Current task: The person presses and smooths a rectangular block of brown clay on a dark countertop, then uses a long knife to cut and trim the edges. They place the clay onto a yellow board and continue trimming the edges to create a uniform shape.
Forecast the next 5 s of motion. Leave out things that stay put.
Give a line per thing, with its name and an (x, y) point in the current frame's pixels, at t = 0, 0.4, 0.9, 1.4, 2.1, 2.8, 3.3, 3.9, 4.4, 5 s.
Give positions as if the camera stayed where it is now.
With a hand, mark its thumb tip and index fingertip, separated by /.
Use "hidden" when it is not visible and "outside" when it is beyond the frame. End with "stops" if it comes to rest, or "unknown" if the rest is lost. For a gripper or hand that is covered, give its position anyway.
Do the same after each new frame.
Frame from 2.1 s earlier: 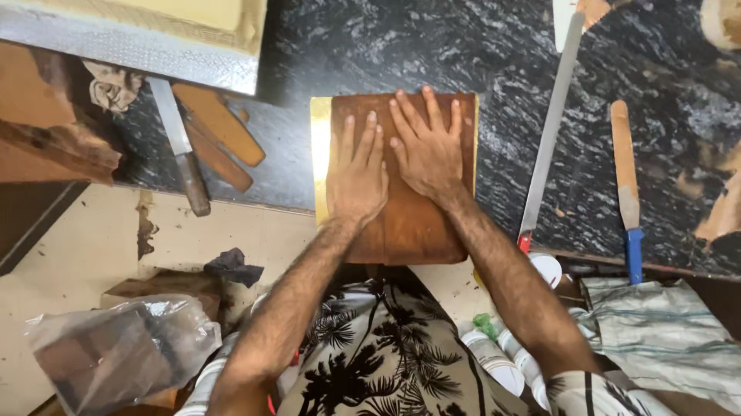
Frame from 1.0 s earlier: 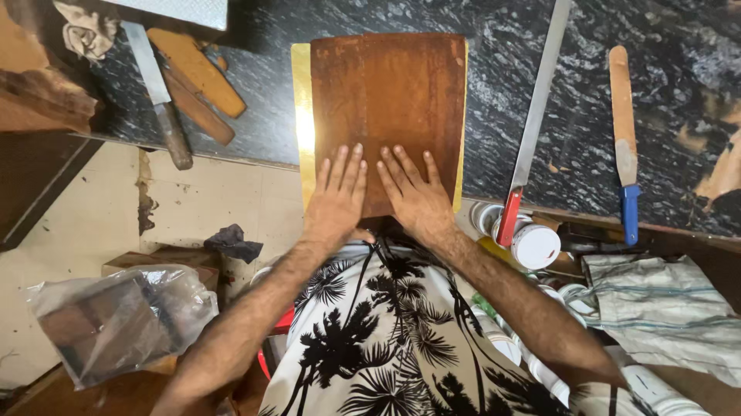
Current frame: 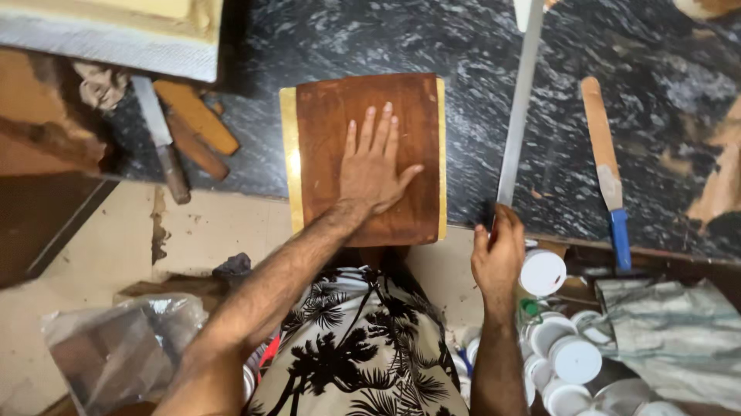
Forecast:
brown rectangular block: (369, 159) (361, 158) (360, 159) (370, 160) (365, 151) (374, 159) (346, 158) (346, 158) (328, 154) (336, 142)
long red-handled knife: (519, 116) (512, 128) (476, 136) (452, 145) stops
long knife with dark wooden handle: (153, 113) (153, 113) (153, 113) (153, 113) (153, 113) (153, 113) (153, 113) (214, 184) (420, 155) (411, 155)
left hand: (423, 168)/(396, 116) (428, 158)/(412, 105) (332, 156)/(321, 118) (339, 149)/(330, 112) (324, 168)/(292, 128) (339, 145)/(304, 102) (283, 184)/(240, 152) (271, 275)/(283, 267) (371, 168)/(362, 124) (405, 117)/(403, 78)
right hand: (479, 230)/(496, 208) (484, 238)/(507, 208) (478, 215)/(488, 195) (424, 153)/(448, 115) (415, 148)/(440, 107) (429, 147)/(449, 110) (383, 161)/(415, 127) (261, 247)/(266, 233) (400, 255)/(425, 232) (398, 236)/(413, 235)

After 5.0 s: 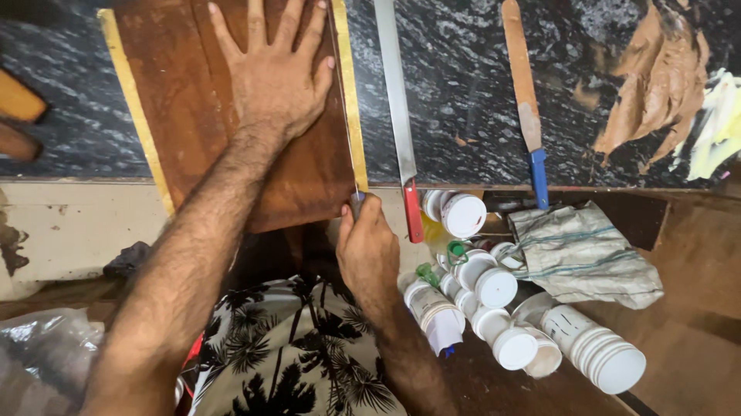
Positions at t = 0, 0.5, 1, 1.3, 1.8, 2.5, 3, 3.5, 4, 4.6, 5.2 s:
brown rectangular block: (241, 102) (238, 101) (243, 103) (247, 103) (247, 98) (251, 95) (258, 78) (258, 74) (267, 84) (277, 93) (230, 113)
golden yellow board: (241, 104) (241, 104) (241, 104) (241, 104) (241, 104) (241, 104) (241, 104) (241, 104) (241, 104) (263, 103) (228, 122)
long knife with dark wooden handle: (346, 110) (345, 111) (347, 114) (349, 120) (342, 124) (343, 130) (356, 94) (354, 82) (350, 112) (421, 89) (380, 130)
orange-brown trimmed strip: hidden hidden hidden hidden hidden (371, 117) (421, 99) stops
left hand: (331, 58)/(319, 1) (328, 62)/(318, 17) (337, 76)/(325, 40) (342, 115)/(335, 67) (342, 119)/(337, 71) (347, 126)/(342, 75) (350, 37)/outside (355, 18)/outside unknown
right hand: (346, 213)/(363, 208) (341, 197)/(361, 196) (343, 194)/(365, 188) (345, 195)/(364, 189) (344, 211)/(363, 209) (347, 223)/(362, 220) (376, 188)/(394, 181) (367, 168)/(383, 164) (366, 225)/(377, 222) (407, 180)/(414, 179) (387, 205)/(399, 208)

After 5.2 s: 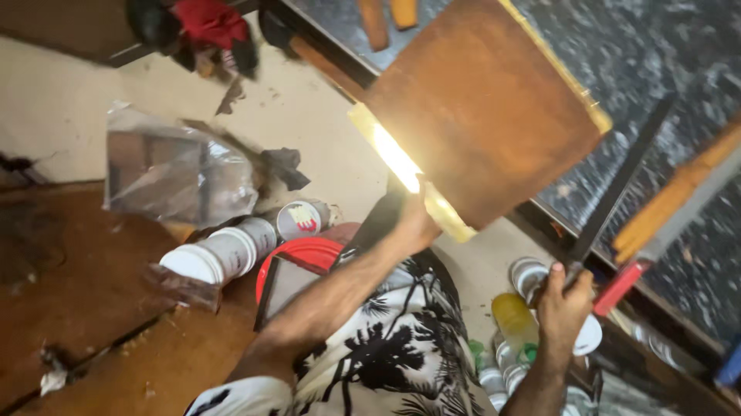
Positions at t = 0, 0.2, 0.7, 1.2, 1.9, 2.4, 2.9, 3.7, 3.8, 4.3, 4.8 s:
brown rectangular block: (484, 113) (545, 93) (537, 101) (523, 85) (513, 97) (527, 86) (524, 87) (517, 105) (516, 103) (532, 102) (529, 103)
golden yellow board: (479, 118) (537, 102) (524, 101) stops
long knife with dark wooden handle: (614, 196) (611, 187) (589, 206) (585, 163) (583, 164) (577, 165) (585, 152) (574, 178) (580, 168) (578, 161) (577, 185)
orange-brown trimmed strip: hidden hidden hidden hidden hidden (604, 156) (605, 139) (619, 188) stops
left hand: (429, 180)/(450, 180) (496, 195)/(509, 203) (566, 192)/(570, 161) (605, 129)/(630, 85) (601, 125)/(614, 98) (608, 128)/(637, 87) (617, 126)/(638, 87) (619, 119)/(641, 74) (621, 118)/(642, 73) (626, 117)/(649, 72) (625, 113)/(646, 71)
right hand: (557, 262)/(562, 272) (551, 258)/(562, 266) (536, 261)/(549, 262) (532, 235)/(550, 240) (533, 228)/(550, 236) (535, 221)/(552, 227) (540, 219)/(550, 228) (543, 254)/(555, 258) (541, 241)/(550, 246) (533, 249)/(546, 249) (543, 256)/(555, 258)

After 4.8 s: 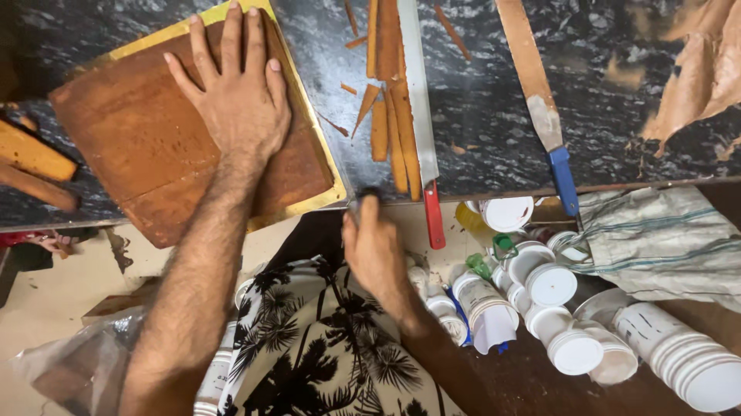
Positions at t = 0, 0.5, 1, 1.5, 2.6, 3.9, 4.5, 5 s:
brown rectangular block: (195, 125) (192, 121) (190, 114) (188, 124) (128, 122) (205, 89) (211, 86) (204, 76)
golden yellow board: (206, 120) (206, 120) (206, 120) (203, 118) (168, 120) (208, 73) stops
long knife with dark wooden handle: (324, 139) (304, 113) (304, 94) (365, 108) (326, 130) (305, 87) (308, 104) (308, 83)
orange-brown trimmed strip: (377, 98) (377, 98) (377, 98) (376, 80) (402, 85) stops
left hand: (273, 66)/(250, 15) (276, 59)/(251, 7) (277, 59)/(255, 7) (89, 203)/(78, 199) (180, 239)/(264, 185) (285, 46)/outside (290, 53)/(277, 15) (299, 91)/(288, 38)
right hand: (349, 220)/(363, 210) (338, 203)/(350, 189) (343, 199)/(350, 184) (361, 206)/(379, 192) (328, 221)/(345, 213) (305, 179)/(325, 179) (300, 172)/(326, 167) (303, 176)/(324, 171)

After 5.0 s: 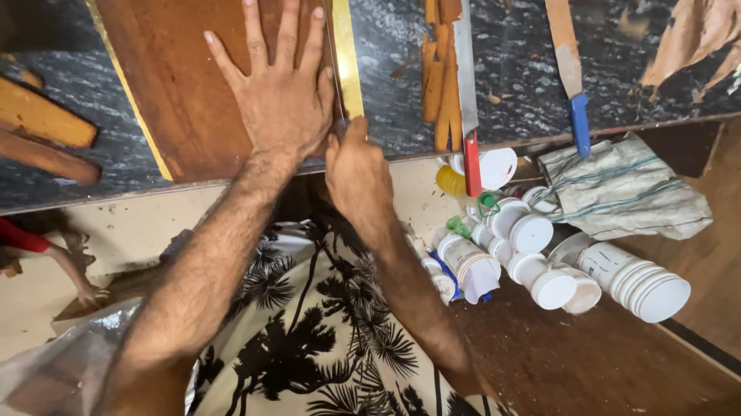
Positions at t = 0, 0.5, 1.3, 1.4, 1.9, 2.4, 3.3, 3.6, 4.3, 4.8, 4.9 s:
brown rectangular block: (226, 55) (230, 58) (217, 42) (218, 46) (213, 49) (209, 52) (203, 75) (229, 89) (233, 63) (256, 67) (256, 61)
golden yellow board: (232, 55) (232, 55) (232, 55) (232, 55) (232, 55) (232, 55) (213, 75) (225, 92) (238, 66) (257, 53) (257, 53)
long knife with dark wooden handle: (335, 60) (338, 107) (364, 93) (382, 82) (326, 46) (330, 89) (383, 100) (400, 97) (384, 86) (382, 84) (387, 75)
orange-brown trimmed strip: hidden (337, 39) (369, 37) (400, 42) (400, 43) (400, 43) (395, 32) (435, 21) (450, 29) stops
left hand: (327, 69)/(316, 11) (328, 62)/outside (321, 61)/outside (311, 35)/outside outside outside (65, 111)/(50, 116) (84, 127)/(152, 117) (259, 187)/(292, 167) (370, 42)/outside (377, 42)/outside
right hand: (333, 160)/(353, 154) (339, 181)/(358, 177) (361, 175)/(378, 171) (366, 173)/(380, 171) (332, 140)/(351, 135) (333, 182)/(353, 177) (375, 188)/(386, 186) (404, 184)/(412, 182) (388, 187)/(405, 172) (385, 189)/(402, 180) (387, 181)/(404, 177)

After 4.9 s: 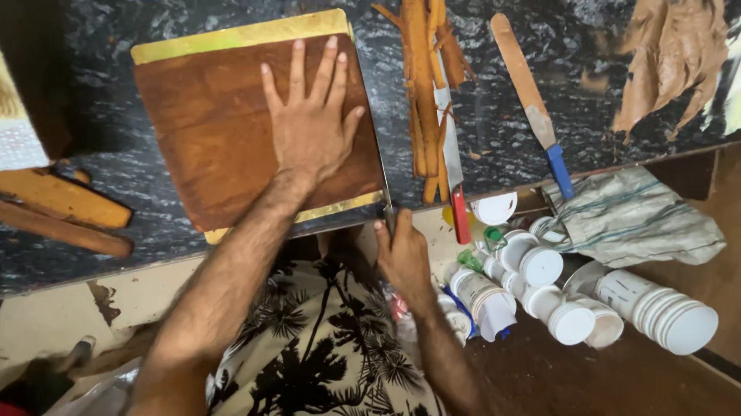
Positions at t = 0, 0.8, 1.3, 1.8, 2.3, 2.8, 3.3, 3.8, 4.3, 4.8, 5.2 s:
brown rectangular block: (261, 132) (256, 128) (253, 115) (248, 120) (258, 118) (266, 134) (264, 135) (265, 131) (265, 135) (274, 151) (272, 133)
long knife with dark wooden handle: (374, 133) (358, 138) (356, 117) (356, 143) (367, 136) (362, 128) (361, 147) (358, 128) (362, 152) (389, 144) (387, 120)
orange-brown trimmed strip: hidden hidden (365, 109) (365, 112) (378, 104) (398, 119) (398, 119) (398, 119) (398, 119) (409, 123) (407, 98)
left hand: (363, 110)/(342, 57) (352, 107)/(343, 58) (351, 107)/(342, 59) (349, 103)/(338, 52) (353, 98)/(336, 46) (354, 90)/(343, 41) (353, 84)/(342, 39) (353, 85)/(342, 37) (351, 84)/(336, 37) (332, 86)/(313, 38) (197, 38)/(178, 50)
right hand: (379, 225)/(394, 220) (360, 219)/(378, 218) (358, 204)/(376, 201) (361, 208)/(377, 204) (379, 218)/(394, 216) (377, 206)/(389, 204) (380, 214)/(387, 213) (372, 202)/(388, 202) (377, 228)/(387, 229) (396, 208)/(425, 201) (338, 254)/(339, 240)

